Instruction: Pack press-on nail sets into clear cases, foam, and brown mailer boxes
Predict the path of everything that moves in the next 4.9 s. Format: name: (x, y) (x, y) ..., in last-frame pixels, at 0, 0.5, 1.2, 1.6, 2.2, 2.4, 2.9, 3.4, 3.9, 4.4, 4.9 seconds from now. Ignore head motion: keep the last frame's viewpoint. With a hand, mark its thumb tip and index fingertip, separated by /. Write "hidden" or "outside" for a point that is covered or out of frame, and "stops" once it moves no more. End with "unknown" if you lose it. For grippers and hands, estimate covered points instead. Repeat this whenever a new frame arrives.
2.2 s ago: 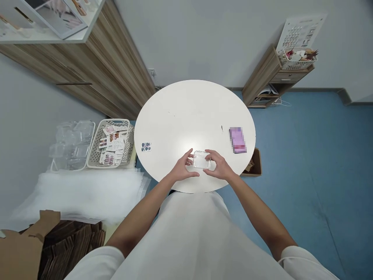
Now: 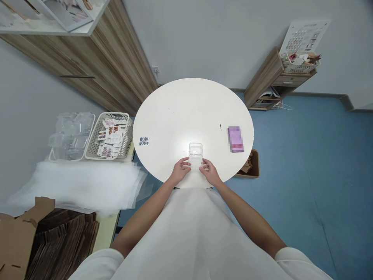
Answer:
card of dark blue press-on nails: (144, 141) (144, 141) (144, 141) (144, 141) (145, 142) (145, 142) (147, 142) (177, 157) (193, 160) stops
left hand: (191, 169)/(189, 159) (190, 167)/(190, 160) (187, 167)/(188, 158) (149, 152)/(142, 144) (144, 148)/(140, 136) (143, 148)/(142, 137) (144, 149)/(144, 136) (173, 164)/(174, 150) (190, 167)/(190, 155) (190, 166)/(190, 153) unknown
right hand: (201, 168)/(202, 160) (198, 166)/(198, 159) (202, 163)/(204, 156) (171, 150)/(173, 144) (149, 147)/(152, 137) (150, 147)/(151, 138) (152, 147)/(153, 136) (182, 163)/(182, 150) (198, 166)/(197, 155) (198, 166)/(198, 154) (200, 162)/(198, 154)

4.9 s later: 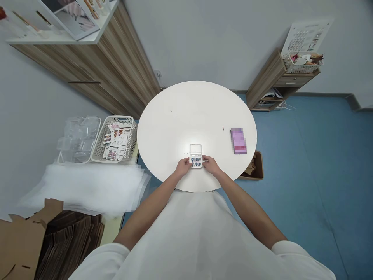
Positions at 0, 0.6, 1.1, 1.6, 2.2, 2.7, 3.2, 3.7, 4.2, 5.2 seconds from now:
clear plastic hinged case: (196, 157) (197, 162) (198, 166) (198, 163) (196, 163) (166, 154) (150, 146) (147, 143) stops
card of dark blue press-on nails: (196, 162) (197, 168) (198, 167) (198, 164) (196, 163) (166, 155) (150, 147) (147, 144) stops
right hand: (203, 164)/(201, 157) (204, 159)/(201, 155) (208, 161)/(204, 157) (205, 167)/(205, 161) (202, 165)/(204, 158) (169, 158)/(174, 151) (150, 149)/(157, 143) (147, 147)/(150, 141) (148, 148)/(154, 141) (137, 181)/(137, 179)

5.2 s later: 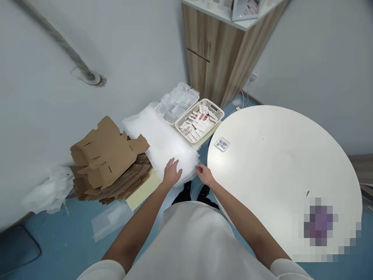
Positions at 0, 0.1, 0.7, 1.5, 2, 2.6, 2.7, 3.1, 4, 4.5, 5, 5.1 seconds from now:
clear plastic hinged case: (222, 145) (222, 145) (222, 145) (222, 145) (222, 145) (222, 145) (222, 145) (222, 145) (222, 145) (228, 152) (253, 197) (255, 200)
card of dark blue press-on nails: (222, 145) (222, 145) (222, 145) (222, 145) (222, 145) (222, 145) (222, 145) (222, 145) (222, 145) (228, 153) (253, 198) (254, 201)
white foam wrapping sheet: (163, 144) (163, 144) (161, 145) (189, 151) (237, 186) (250, 186) (249, 186) (250, 189) stops
left hand: (181, 169)/(179, 161) (178, 167)/(175, 158) (175, 164)/(171, 156) (187, 163)/(179, 152) (225, 183)/(234, 173) (238, 183)/(235, 167) (240, 183)/(237, 167) (244, 197)/(248, 185) (217, 147)/(213, 138) (221, 153)/(223, 149) (243, 194)/(248, 191) (244, 198)/(249, 195)
right hand: (197, 170)/(195, 167) (193, 167)/(192, 162) (174, 150)/(179, 144) (211, 163)/(216, 158) (263, 207)/(269, 196) (269, 203)/(283, 196) (262, 204)/(274, 195) (258, 206)/(263, 194) (229, 162)/(232, 154) (229, 166)/(234, 157) (260, 212)/(258, 203) (261, 215)/(259, 207)

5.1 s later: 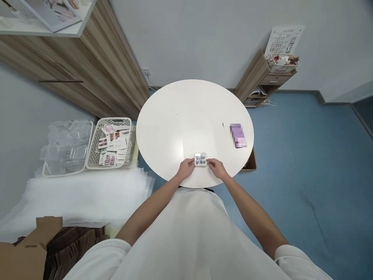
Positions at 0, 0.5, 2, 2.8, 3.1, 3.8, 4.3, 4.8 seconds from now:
clear plastic hinged case: (200, 159) (203, 164) (201, 169) hidden hidden hidden hidden hidden
card of dark blue press-on nails: (200, 160) (203, 165) (201, 169) hidden hidden hidden hidden hidden
left hand: (193, 165)/(196, 160) (197, 170)/(198, 165) (194, 175)/(199, 167) (191, 163)/(191, 165) (188, 160)/(186, 156) (191, 163)/(198, 160) (196, 172)/(199, 164) (196, 165)/(199, 161)
right hand: (210, 164)/(206, 161) (212, 168)/(206, 166) (206, 178)/(203, 168) (206, 159)/(202, 159) (206, 156)/(203, 157) (207, 163)/(203, 161) (205, 172)/(202, 166) (205, 164)/(203, 162)

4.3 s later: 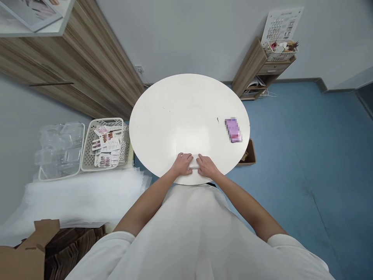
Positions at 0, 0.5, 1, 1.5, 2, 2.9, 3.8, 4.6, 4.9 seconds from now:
white foam wrapping sheet: (192, 150) (192, 149) (191, 146) (193, 146) (193, 147) (188, 148) (179, 154) (184, 150) (184, 150)
left hand: (191, 169)/(194, 161) (191, 163)/(194, 158) (182, 154)/(183, 151) (179, 153)/(177, 143) (191, 162)/(196, 153) (194, 166)/(196, 155) (174, 162)/(163, 161) (186, 161)/(186, 161) (184, 162)/(188, 159)
right hand: (201, 168)/(197, 162) (199, 160)/(198, 159) (198, 149)/(199, 150) (208, 145)/(208, 141) (204, 153)/(210, 148) (197, 153)/(194, 151) (190, 165)/(187, 154) (189, 165)/(187, 155) (188, 159)/(188, 155)

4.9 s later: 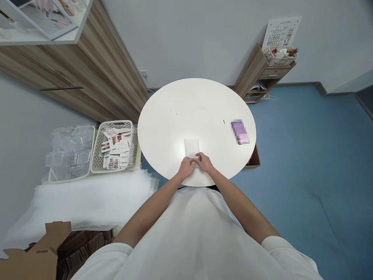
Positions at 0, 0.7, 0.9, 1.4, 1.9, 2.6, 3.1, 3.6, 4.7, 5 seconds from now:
white foam wrapping sheet: (192, 152) (191, 151) (192, 153) (195, 163) (194, 156) (195, 157) (189, 154) (153, 141) (149, 138) (149, 138)
left hand: (192, 164)/(196, 161) (191, 164)/(194, 157) (191, 167)/(194, 157) (189, 173)/(193, 167) (189, 160)/(186, 157) (188, 161)/(186, 156) (185, 161)/(182, 156) (151, 151)/(149, 145) (150, 150)/(142, 143) (155, 155)/(149, 149)
right hand: (196, 161)/(196, 156) (196, 170)/(193, 155) (197, 170)/(193, 158) (197, 173)/(197, 167) (199, 158)/(201, 153) (201, 168)/(200, 156) (194, 160)/(194, 153) (160, 149)/(161, 142) (159, 148)/(162, 140) (171, 154)/(171, 149)

